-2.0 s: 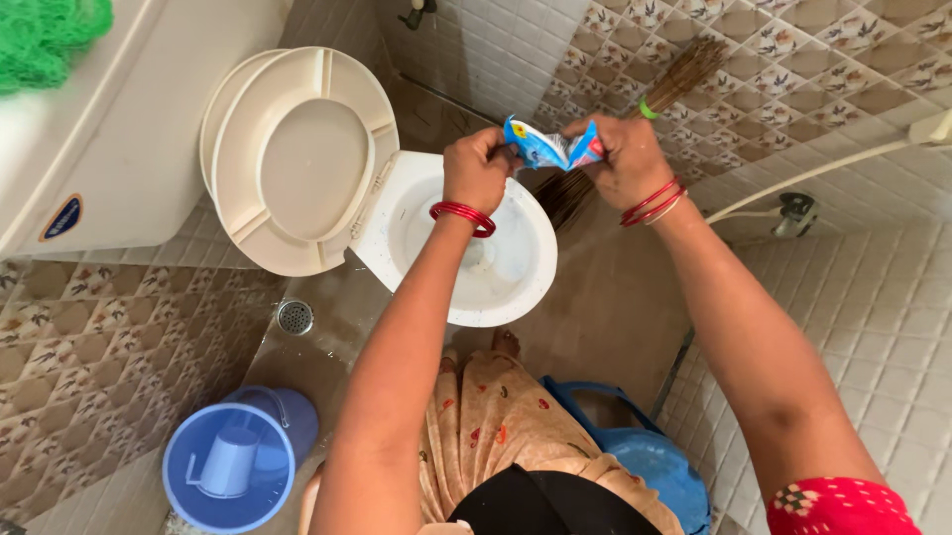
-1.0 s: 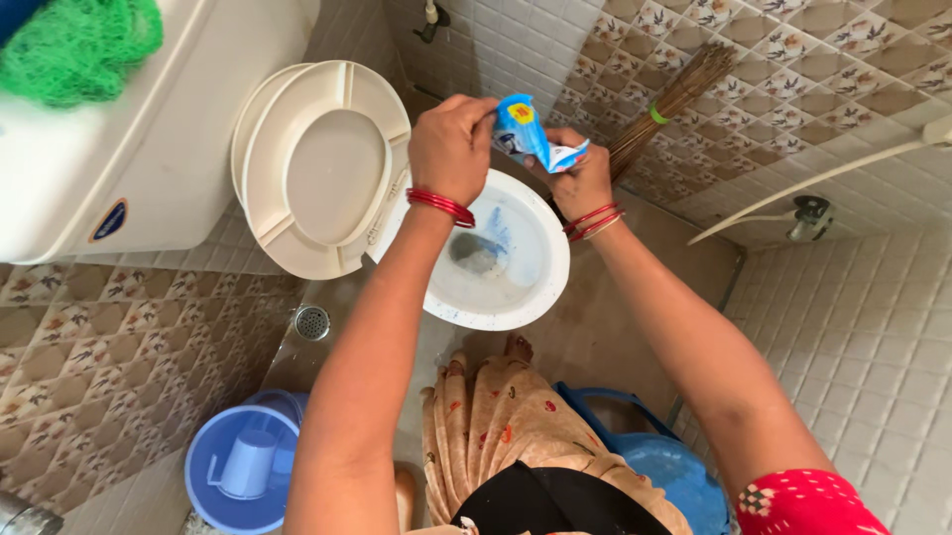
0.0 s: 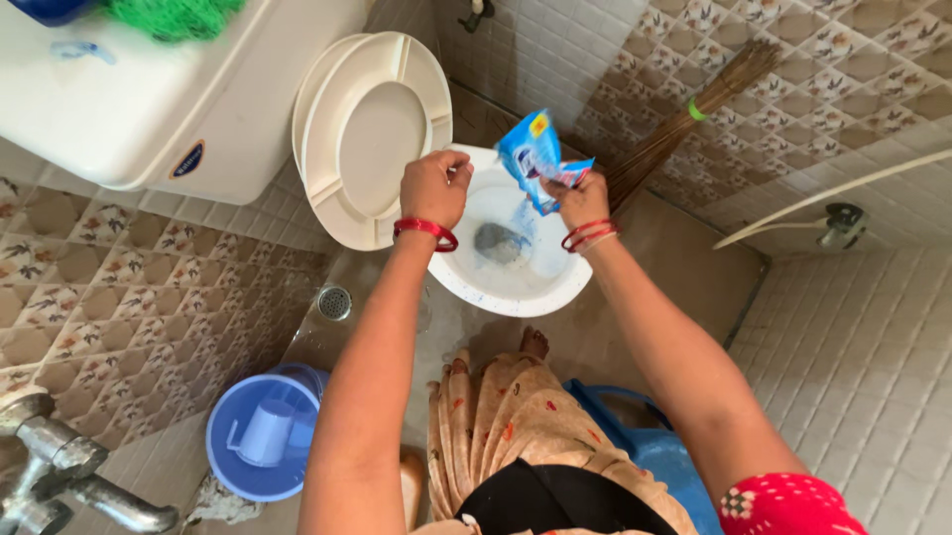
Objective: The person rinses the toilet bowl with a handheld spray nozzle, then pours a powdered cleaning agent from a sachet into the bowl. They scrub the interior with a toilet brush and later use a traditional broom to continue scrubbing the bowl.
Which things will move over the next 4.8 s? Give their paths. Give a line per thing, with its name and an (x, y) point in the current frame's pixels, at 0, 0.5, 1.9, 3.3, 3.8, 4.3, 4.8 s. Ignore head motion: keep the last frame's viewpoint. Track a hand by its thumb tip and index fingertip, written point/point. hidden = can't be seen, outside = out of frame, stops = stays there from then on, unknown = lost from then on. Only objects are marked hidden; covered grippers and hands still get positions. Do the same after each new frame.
blue Domex powder sachet: (537, 160) (588, 163) (13, 89) outside outside stops
left hand: (471, 169)/(469, 163) (488, 181)/(484, 180) (184, 91)/(200, 101) outside/(14, 29) outside outside (8, 12)/(14, 6)
right hand: (545, 181)/(549, 177) (593, 173)/(577, 165) (352, 18)/(353, 0) outside outside outside outside

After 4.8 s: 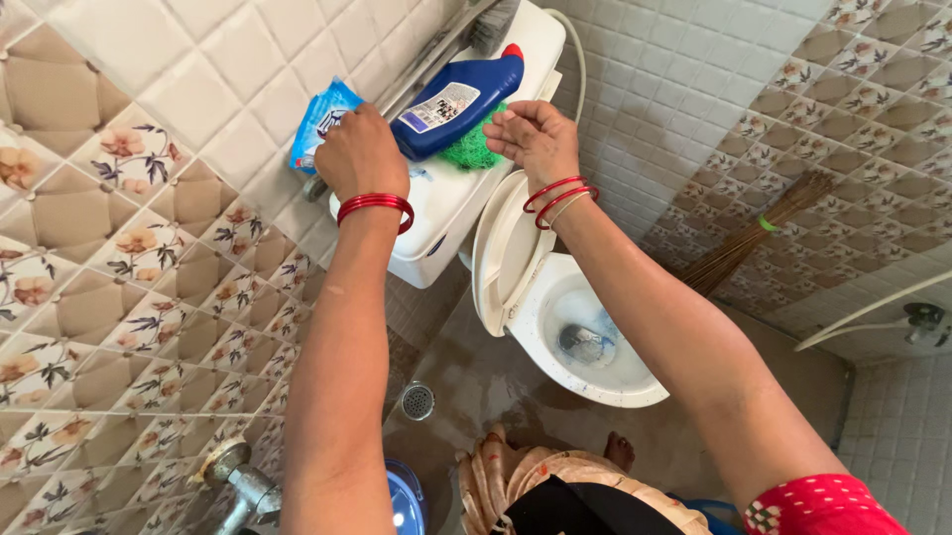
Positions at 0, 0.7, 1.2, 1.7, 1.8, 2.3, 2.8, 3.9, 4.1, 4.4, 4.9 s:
grey long-handled toilet brush: (421, 74) (570, 71) (674, 193) (622, 297) (608, 305) (544, 344) (535, 308) (534, 335) (574, 326) (629, 328) (599, 291)
left hand: (368, 131)/(369, 128) (499, 147)/(495, 133) (598, 266)/(596, 260) (603, 379)/(581, 352) (609, 395)/(586, 369) (545, 423)/(549, 409) (522, 371)/(523, 367) (538, 394)/(541, 398) (565, 383)/(569, 382) (608, 377)/(608, 374) (613, 358)/(613, 349)
right hand: (511, 115)/(507, 110) (585, 114)/(564, 119) (637, 225)/(634, 220) (610, 332)/(604, 321) (604, 337)/(595, 330) (530, 355)/(552, 345) (521, 323)/(544, 318) (525, 347)/(544, 348) (561, 341)/(579, 337) (609, 338)/(636, 331) (594, 309)/(615, 290)

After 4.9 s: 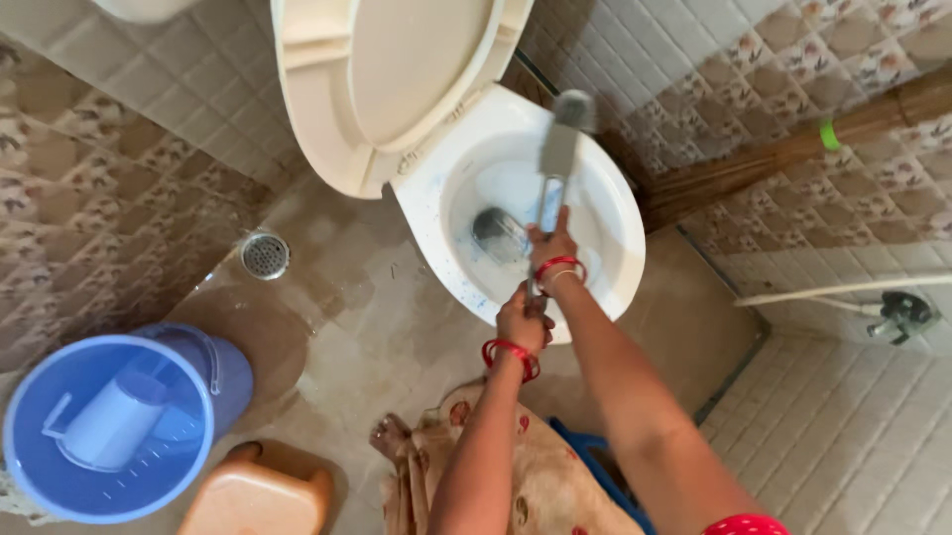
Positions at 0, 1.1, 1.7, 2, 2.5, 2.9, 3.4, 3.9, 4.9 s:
grey long-handled toilet brush: (550, 205) (475, 203) (457, 247) (436, 215) (416, 205) (395, 222) (411, 222) (447, 194) (502, 269)
left hand: (538, 303)/(542, 291) (488, 303)/(483, 292) (482, 339)/(485, 339) (416, 300)/(414, 301) (377, 275)/(375, 282) (356, 302)/(356, 296) (382, 311)/(378, 306) (418, 286)/(412, 282) (551, 316)/(581, 308)
right hand: (535, 230)/(572, 212) (464, 220)/(483, 208) (456, 261)/(458, 255) (430, 215)/(436, 219) (410, 189)/(406, 202) (383, 210)/(406, 221) (407, 211)/(413, 220) (430, 188)/(431, 205) (502, 299)/(515, 251)

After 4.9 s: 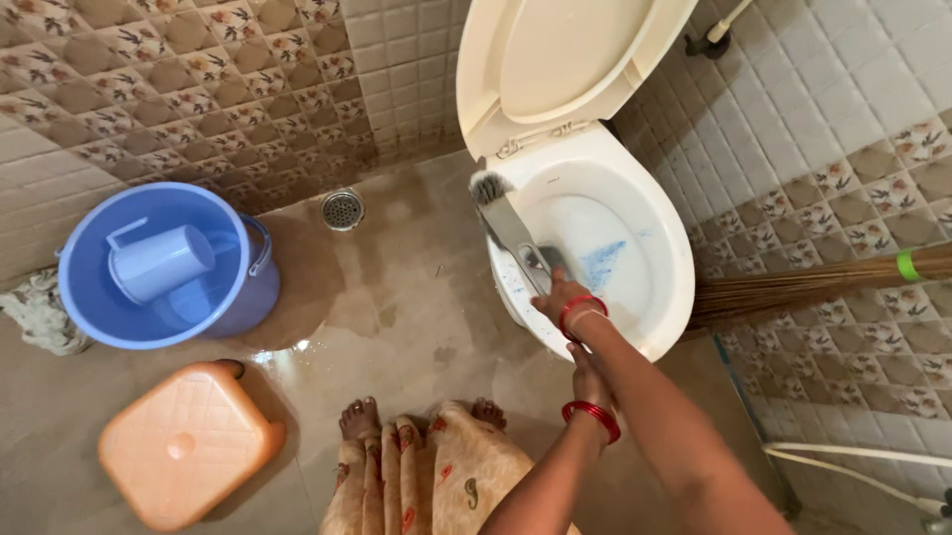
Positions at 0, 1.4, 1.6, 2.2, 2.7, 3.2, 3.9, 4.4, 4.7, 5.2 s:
grey long-handled toilet brush: (541, 276) (605, 341) (629, 359) (592, 352) (542, 279) (573, 297) (539, 267) (595, 344) (584, 333) (682, 422)
left hand: (571, 340)/(601, 347) (625, 363)/(577, 337) (647, 377)/(594, 350) (618, 371)/(571, 337) (556, 283)/(517, 267) (580, 295)/(543, 272) (569, 278)/(522, 269) (640, 375)/(577, 350) (607, 337)/(558, 312) (712, 453)/(648, 395)
right hand: (533, 300)/(561, 264) (620, 373)/(616, 371) (635, 388)/(634, 379) (614, 384)/(609, 363) (557, 300)/(567, 290) (583, 312)/(580, 300) (559, 288)/(566, 279) (624, 383)/(626, 359) (595, 352)/(600, 339) (690, 454)/(700, 439)

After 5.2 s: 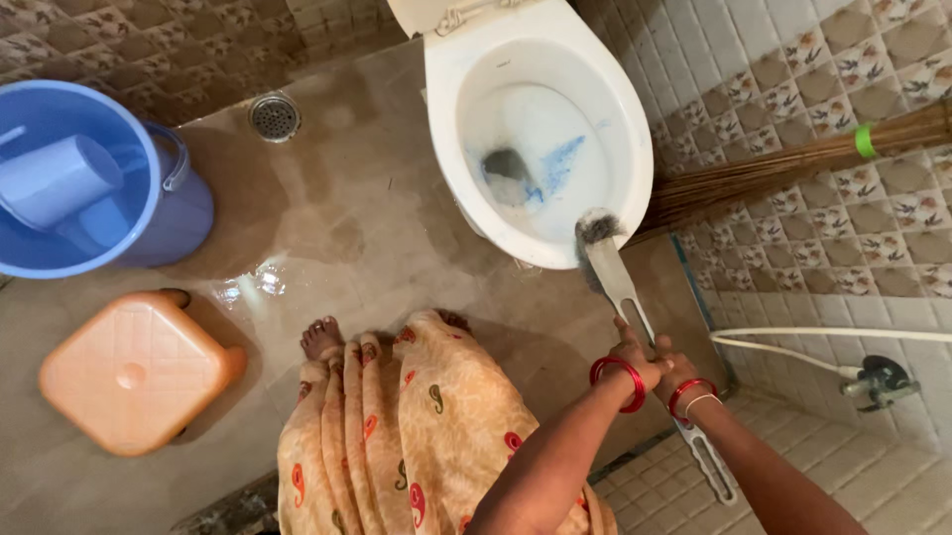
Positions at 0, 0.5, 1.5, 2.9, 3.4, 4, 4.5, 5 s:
grey long-handled toilet brush: (643, 339) (557, 299) (652, 334) (619, 341) (616, 343) (601, 255) (573, 221) (567, 206)
left hand: (668, 362)/(609, 315) (591, 309)/(525, 284) (675, 359)/(622, 304) (658, 344)/(589, 318) (644, 348)/(587, 309) (584, 262)/(583, 272) (522, 266)/(525, 243) (511, 246)/(517, 225)
right hand: (651, 369)/(660, 355) (571, 324)/(575, 318) (643, 360)/(646, 364) (621, 356)/(616, 349) (617, 354)/(614, 346) (588, 241)/(630, 236) (555, 195)/(613, 194) (545, 191)/(606, 196)

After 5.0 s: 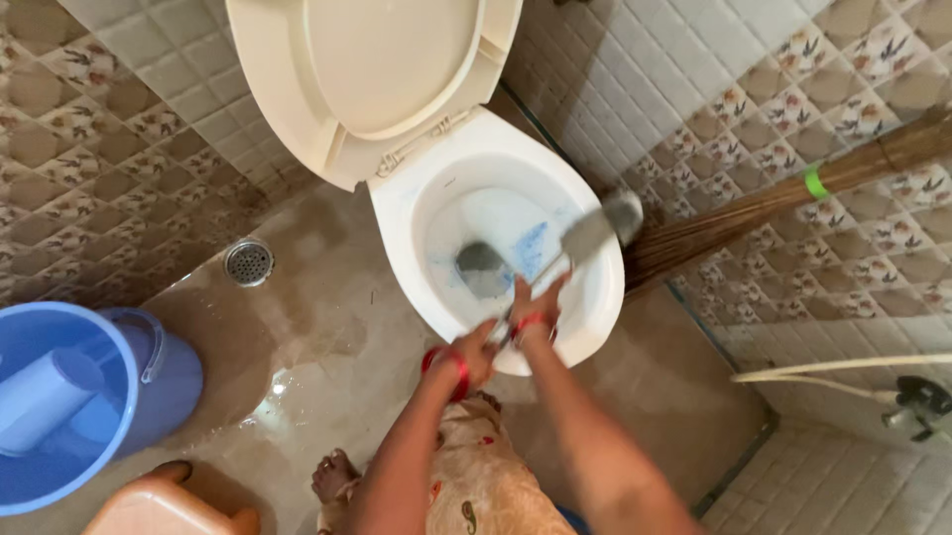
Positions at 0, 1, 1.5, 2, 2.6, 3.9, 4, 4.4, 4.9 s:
grey long-handled toilet brush: (541, 285) (536, 225) (432, 253) (522, 302) (630, 323) (657, 268) (645, 249) (592, 216) (542, 219)
left hand: (492, 342)/(495, 316) (518, 304)/(502, 266) (417, 332)/(407, 294) (553, 371)/(541, 363) (598, 308)/(582, 323) (642, 238)/(625, 246) (624, 226)/(611, 235) (595, 206)/(578, 217) (552, 221)/(564, 230)
right hand: (516, 274)/(579, 266) (516, 228)/(559, 204) (422, 251)/(452, 220) (502, 294)/(518, 287) (624, 313)/(617, 295) (675, 255)/(668, 267) (656, 236)/(650, 245) (615, 220)/(598, 213) (588, 223)/(583, 224)

